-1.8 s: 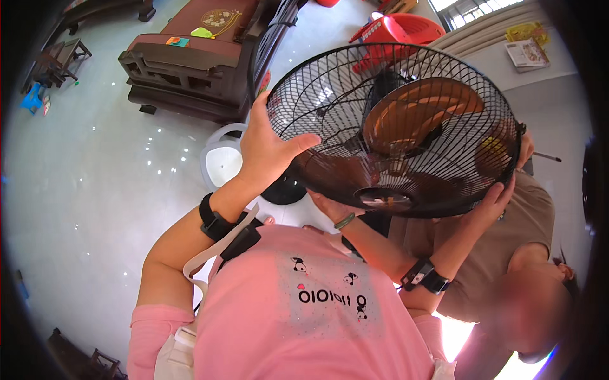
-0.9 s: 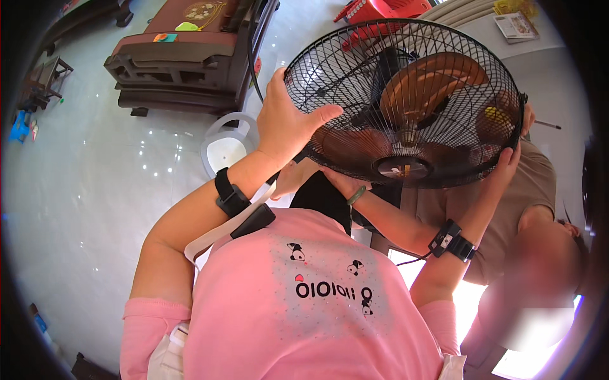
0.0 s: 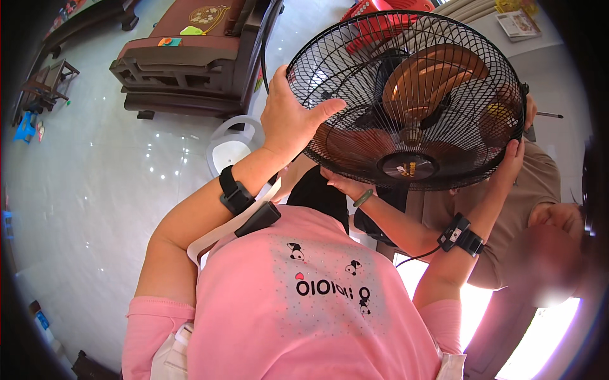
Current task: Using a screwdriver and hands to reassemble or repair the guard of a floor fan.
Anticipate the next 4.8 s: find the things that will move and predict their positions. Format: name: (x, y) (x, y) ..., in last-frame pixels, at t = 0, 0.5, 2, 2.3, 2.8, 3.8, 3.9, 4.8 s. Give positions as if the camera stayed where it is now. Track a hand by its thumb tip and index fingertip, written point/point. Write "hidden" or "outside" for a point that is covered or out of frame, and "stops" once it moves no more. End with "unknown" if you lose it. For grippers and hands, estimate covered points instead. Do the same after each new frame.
left hand: (346, 106)/(282, 67) (346, 106)/(283, 68) (345, 104)/(283, 67) (344, 102)/(285, 65) (334, 99)/(278, 65) (337, 105)/(280, 66) (339, 106)/(282, 66) (347, 104)/(284, 63)
right hand: (513, 135)/(513, 127) (516, 135)/(513, 120) (519, 134)/(513, 121) (518, 135)/(514, 125) (516, 131)/(528, 120) (508, 137)/(513, 131) stops

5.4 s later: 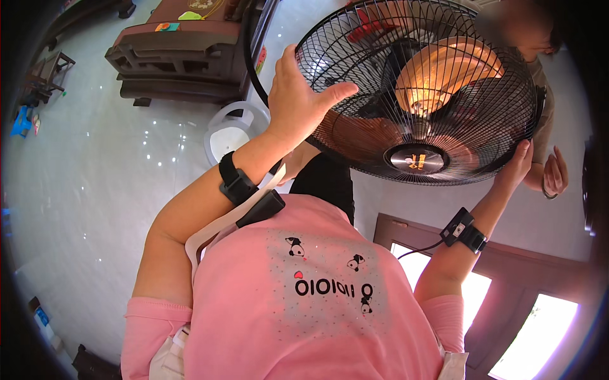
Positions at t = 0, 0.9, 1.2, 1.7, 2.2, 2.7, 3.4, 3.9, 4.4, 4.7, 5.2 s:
black wire fan guard: (416, 92) (413, 95) (413, 97) (412, 96) (412, 94) (405, 83) (399, 91) (395, 86) (403, 85) (406, 82) (413, 87)
left hand: (356, 92)/(291, 47) (355, 97)/(284, 49) (348, 93)/(280, 50) (341, 92)/(274, 56) (320, 87)/(251, 63) (311, 89)/(257, 61) (319, 89)/(260, 61) (322, 89)/(262, 62) (327, 95)/(265, 60) (319, 88)/(260, 54) (321, 94)/(262, 41)
right hand: (528, 139)/(524, 129) (526, 138)/(524, 128) (524, 134)/(523, 126) (519, 127)/(520, 122) (512, 113)/(513, 105) (506, 110)/(513, 99) (503, 108)/(507, 99) (499, 105)/(503, 100) (500, 110)/(505, 104) (493, 110)/(505, 105) (490, 112)/(501, 106)

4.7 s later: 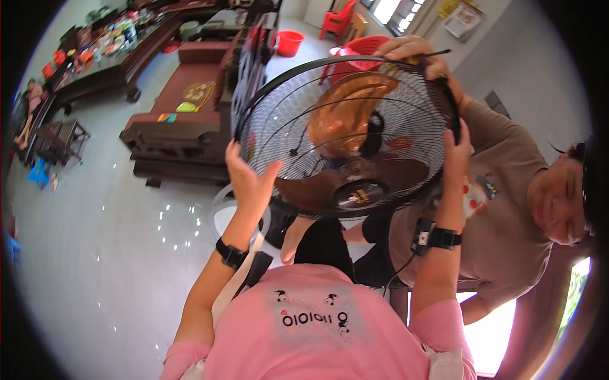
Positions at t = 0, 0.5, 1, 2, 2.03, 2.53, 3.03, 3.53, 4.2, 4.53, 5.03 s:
black wire fan guard: (348, 139) (354, 140) (355, 143) (361, 140) (363, 140) (370, 143) (367, 143) (374, 143) (367, 138) (368, 141) (354, 141)
left hand: (281, 163)/(235, 144) (282, 167)/(234, 135) (284, 164)/(237, 134) (288, 152)/(244, 117) (289, 152)/(244, 117) (291, 154)/(244, 112) (292, 155)/(246, 112) (293, 157)/(244, 113) (288, 157)/(238, 113) (287, 155)/(237, 114) (287, 150)/(245, 107)
right hand: (441, 128)/(456, 117) (438, 132)/(452, 120) (440, 132)/(456, 120) (440, 132)/(456, 117) (440, 132)/(456, 117) (435, 135)/(447, 110) (436, 135)/(455, 118) (412, 94)/(409, 79) (374, 81)/(375, 81) (436, 127)/(445, 110) (435, 125)/(448, 109)

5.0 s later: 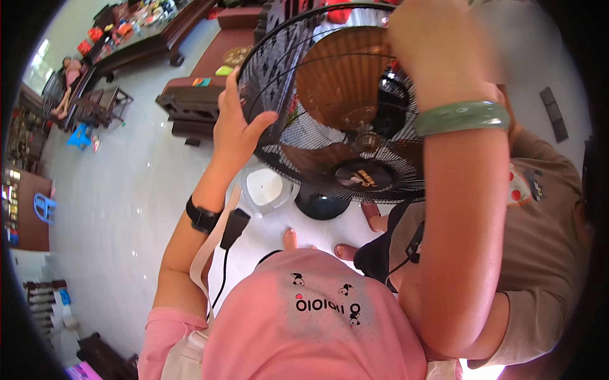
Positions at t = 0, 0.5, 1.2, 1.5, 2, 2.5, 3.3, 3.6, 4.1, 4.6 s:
black wire fan guard: (354, 106) (352, 105) (366, 104) (373, 108) (367, 104) (367, 106) (360, 102) (360, 104) (352, 106) (351, 104)
left hand: (277, 113)/(232, 69) (283, 118)/(234, 72) (281, 125)/(234, 82) (280, 126)/(236, 81) (279, 121)/(238, 77) (282, 126)/(238, 74) (238, 116)/(235, 89) (236, 121)/(240, 98) (283, 168)/(277, 141) (304, 186)/(310, 168)
right hand: (470, 98)/(489, 82) (472, 86)/(488, 68) (452, 103)/(471, 86) (455, 111)/(473, 94) (455, 106)/(466, 88) (485, 89)/(464, 67) (483, 76)/(446, 46) (489, 81)/(468, 66) (488, 14)/(475, 29) (493, 12)/(462, 17)

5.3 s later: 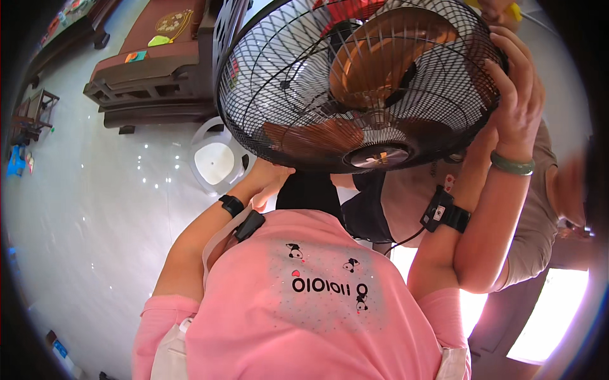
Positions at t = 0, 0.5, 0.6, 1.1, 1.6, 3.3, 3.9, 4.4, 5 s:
black wire fan guard: (362, 81) (357, 84) (359, 83) (367, 79) (422, 98) (365, 80) (360, 77) (381, 83) (411, 94)
left hand: (286, 163)/(290, 155) (292, 165)/(291, 152) (291, 169)/(290, 156) (270, 149)/(252, 113) (350, 75)/outside (349, 48)/outside (349, 53)/outside (355, 61)/outside (345, 62)/outside
right hand: (494, 63)/(486, 45) (491, 62)/(485, 35) (487, 64)/(481, 38) (481, 77)/(468, 47) (473, 77)/(472, 44) (368, 150)/(362, 139) (374, 142)/(365, 129) (397, 166)/(391, 157) (453, 48)/(465, 25)

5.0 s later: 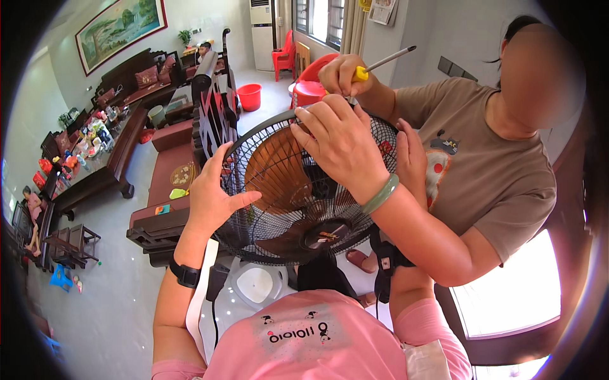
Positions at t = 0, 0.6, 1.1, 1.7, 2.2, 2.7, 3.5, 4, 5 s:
black wire fan guard: (308, 188) (309, 181) (308, 174) (310, 172) (316, 176) (311, 179) (306, 181) (308, 177) (305, 176)
left hand: (260, 194)/(229, 143) (261, 196)/(226, 146) (258, 197)/(221, 147) (254, 206)/(212, 156) (258, 208)/(215, 157) (257, 212)/(213, 162) (254, 215)/(212, 164) (255, 211)/(213, 163) (253, 209)/(211, 161)
right hand: (324, 130)/(309, 113) (316, 144)/(302, 122) (306, 140)/(303, 115) (339, 112)/(319, 110) (339, 124)/(313, 113) (327, 134)/(312, 116) (323, 135)/(311, 117) (333, 127)/(316, 118) (327, 129)/(314, 120)

